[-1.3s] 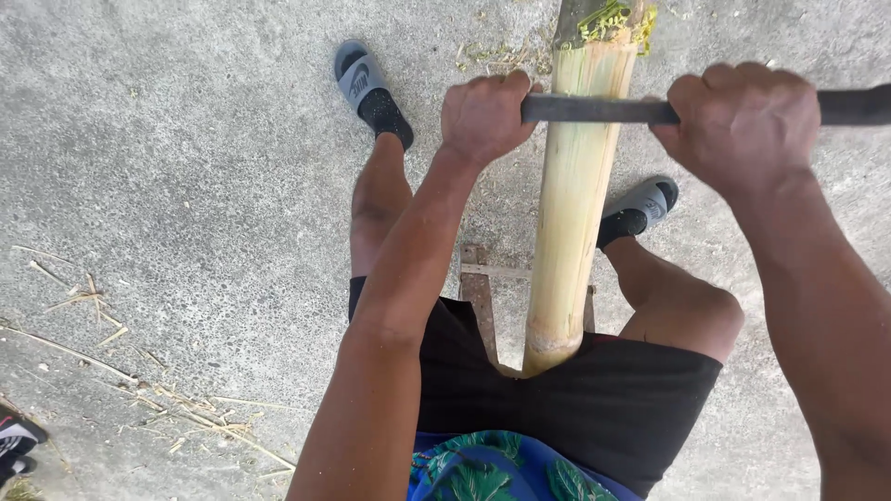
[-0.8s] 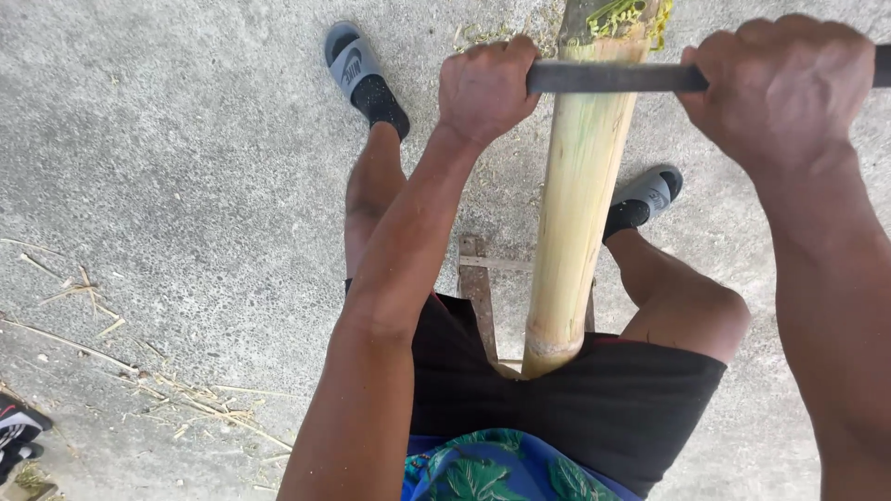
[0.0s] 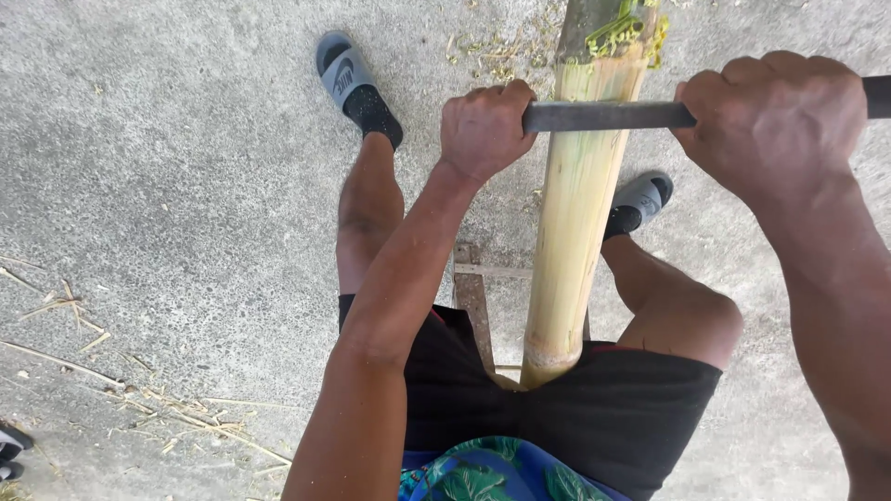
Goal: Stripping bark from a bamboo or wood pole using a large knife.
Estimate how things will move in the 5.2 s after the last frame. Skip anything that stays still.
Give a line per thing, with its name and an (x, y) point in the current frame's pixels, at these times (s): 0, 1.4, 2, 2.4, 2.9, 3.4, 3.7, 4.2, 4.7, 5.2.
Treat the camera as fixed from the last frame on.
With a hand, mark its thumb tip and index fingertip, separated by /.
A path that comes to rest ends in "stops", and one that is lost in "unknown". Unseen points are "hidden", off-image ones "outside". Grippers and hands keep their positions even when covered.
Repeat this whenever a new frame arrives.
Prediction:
large machete knife: (675, 114) (657, 158) (628, 223) (623, 234) (648, 52) (590, 246) (594, 192) (623, 95) (607, 117) (587, 206)
left hand: (534, 103)/(519, 112) (523, 138)/(511, 144) (514, 197)/(495, 218) (504, 219)/(497, 224) (513, 46)/(508, 40) (499, 241)/(495, 234) (509, 193)/(503, 183) (517, 71)/(518, 62) (504, 89)/(499, 87) (513, 182)/(511, 187)
right hand: (704, 109)/(718, 125) (665, 138)/(692, 166) (637, 201)/(656, 228) (631, 228)/(636, 232) (682, 44)/(682, 59) (597, 225)/(616, 241) (604, 181)/(623, 196) (634, 81)/(642, 100) (626, 105)/(621, 114) (597, 187)/(607, 206)

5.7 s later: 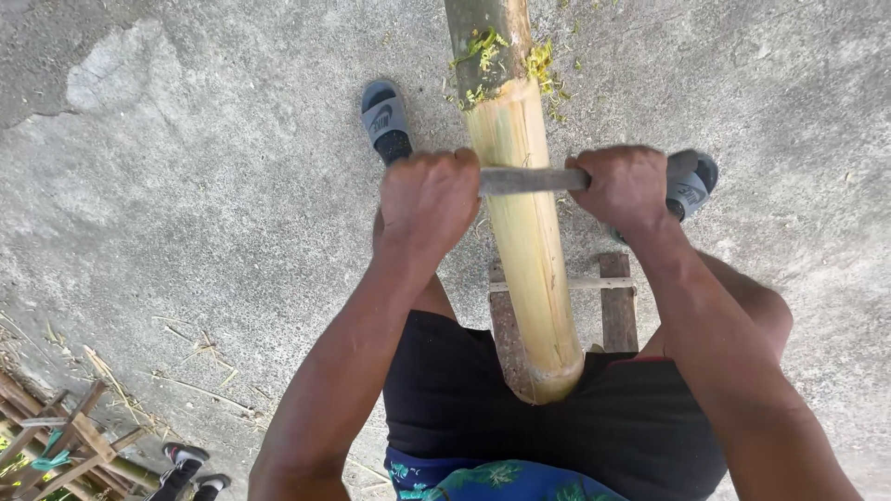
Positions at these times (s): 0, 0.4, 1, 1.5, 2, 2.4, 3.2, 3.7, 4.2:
large machete knife: (546, 180) (543, 143) (539, 167) (551, 198) (569, 210) (564, 160) (575, 178) (582, 170) (573, 161)
left hand: (459, 179)/(453, 181) (439, 141)/(437, 155) (434, 166)/(434, 178) (452, 202)/(449, 205) (461, 219)/(451, 215) (448, 154)/(444, 171) (466, 187)/(460, 185) (463, 174)/(455, 181) (454, 151)/(451, 154)
right hand: (572, 164)/(574, 167) (570, 126)/(577, 134) (570, 139)/(577, 155) (584, 179)/(588, 190) (597, 198)/(605, 209) (599, 136)/(609, 162) (608, 154)/(618, 180) (609, 139)/(624, 169) (627, 162)/(640, 121)

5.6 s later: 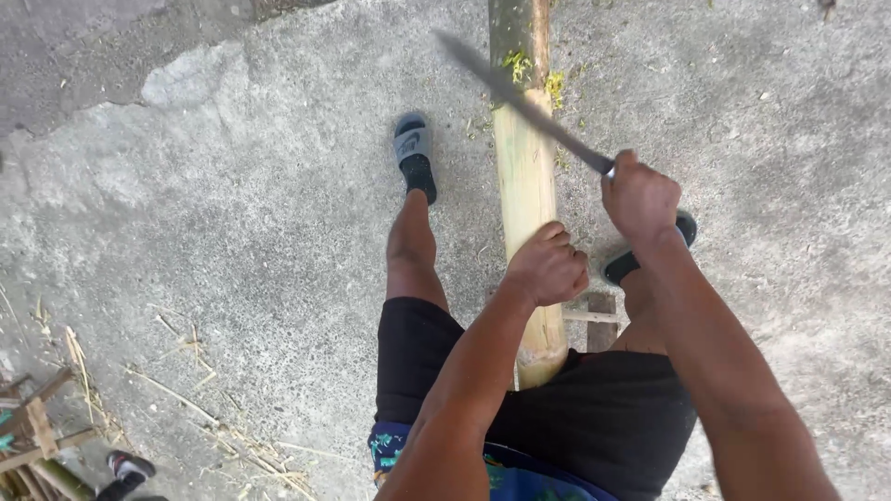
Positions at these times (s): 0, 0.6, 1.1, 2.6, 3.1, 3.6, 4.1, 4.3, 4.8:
large machete knife: (540, 120) (521, 101) (521, 100) (526, 102) (488, 147) (537, 87) (509, 178) (527, 122) (523, 116)
right hand: (605, 174)/(620, 178) (583, 167)/(595, 168) (573, 169)/(586, 171) (566, 165)/(578, 171) (562, 176)/(574, 177) (573, 161)/(585, 170) (597, 159)/(608, 166) (621, 143)/(633, 157) (610, 149)/(628, 158)

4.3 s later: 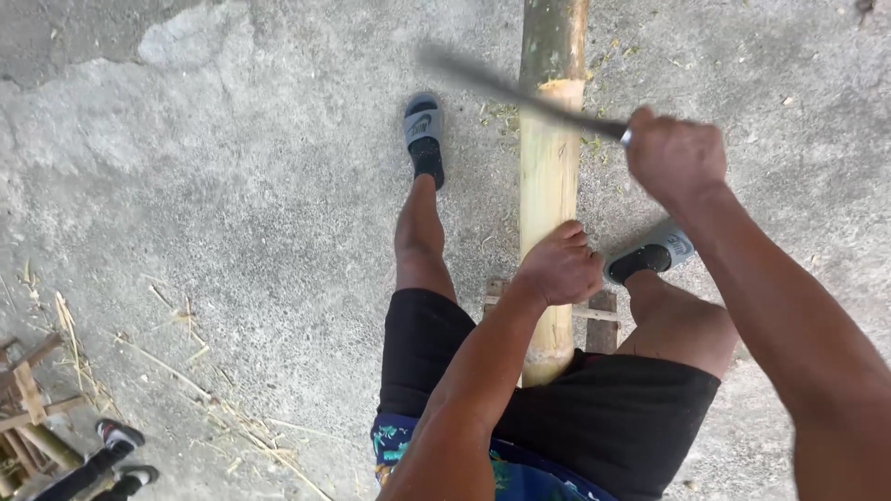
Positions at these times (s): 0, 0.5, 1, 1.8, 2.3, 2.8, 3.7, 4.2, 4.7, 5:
large machete knife: (546, 107) (543, 100) (546, 120) (567, 74) (503, 165) (500, 154) (505, 159) (502, 165) (544, 80) (573, 80)
right hand: (645, 133)/(656, 149) (633, 140)/(651, 150) (642, 136)/(654, 151) (630, 136)/(642, 149) (593, 171)/(605, 172) (573, 183)/(583, 184) (579, 171)/(595, 180) (581, 166)/(595, 173) (588, 146)/(600, 150) (594, 151)/(606, 161)

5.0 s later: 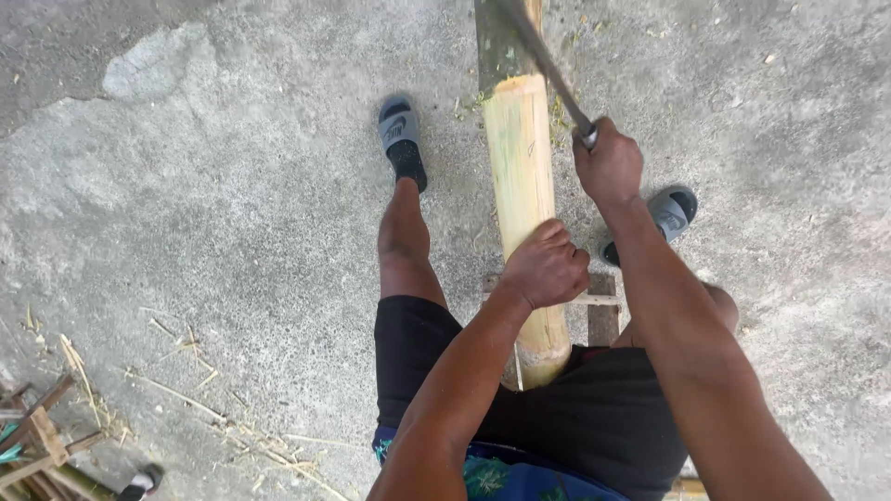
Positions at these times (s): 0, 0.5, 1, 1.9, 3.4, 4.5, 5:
large machete knife: (548, 67) (639, 146) (613, 146) (588, 132) (546, 71) (508, 140) (518, 90)
partly peeled bamboo pole: (522, 181) (524, 176) (524, 180) (525, 170) (539, 174) stops
left hand: (586, 272)/(564, 270) (587, 258)/(567, 255) (528, 206)/(532, 190) (555, 204)/(512, 192) (572, 239)/(505, 207) (576, 242)/(512, 209) (575, 245)/(515, 211)
right hand: (577, 139)/(590, 149) (592, 229)/(594, 241) (573, 235)/(575, 247) (568, 218)/(583, 235) (606, 146)/(620, 142) (594, 162)/(602, 159) (605, 131)/(616, 135)

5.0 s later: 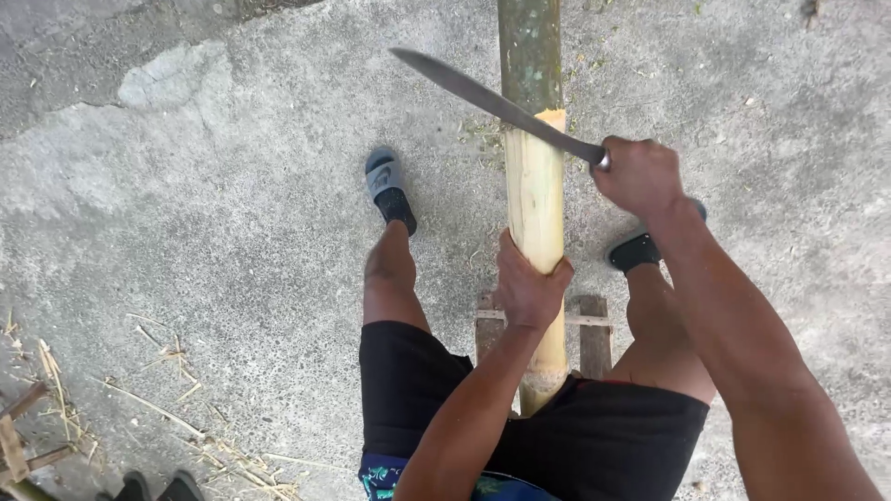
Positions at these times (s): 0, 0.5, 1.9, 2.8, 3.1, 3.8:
large machete knife: (515, 117) (537, 119) (506, 189) (517, 108) (530, 108) (509, 127)
right hand: (595, 159)/(605, 163) (604, 160)/(618, 163) (592, 182)/(605, 183) (591, 156)/(603, 159) (590, 163)/(602, 164) (581, 163)/(593, 165)

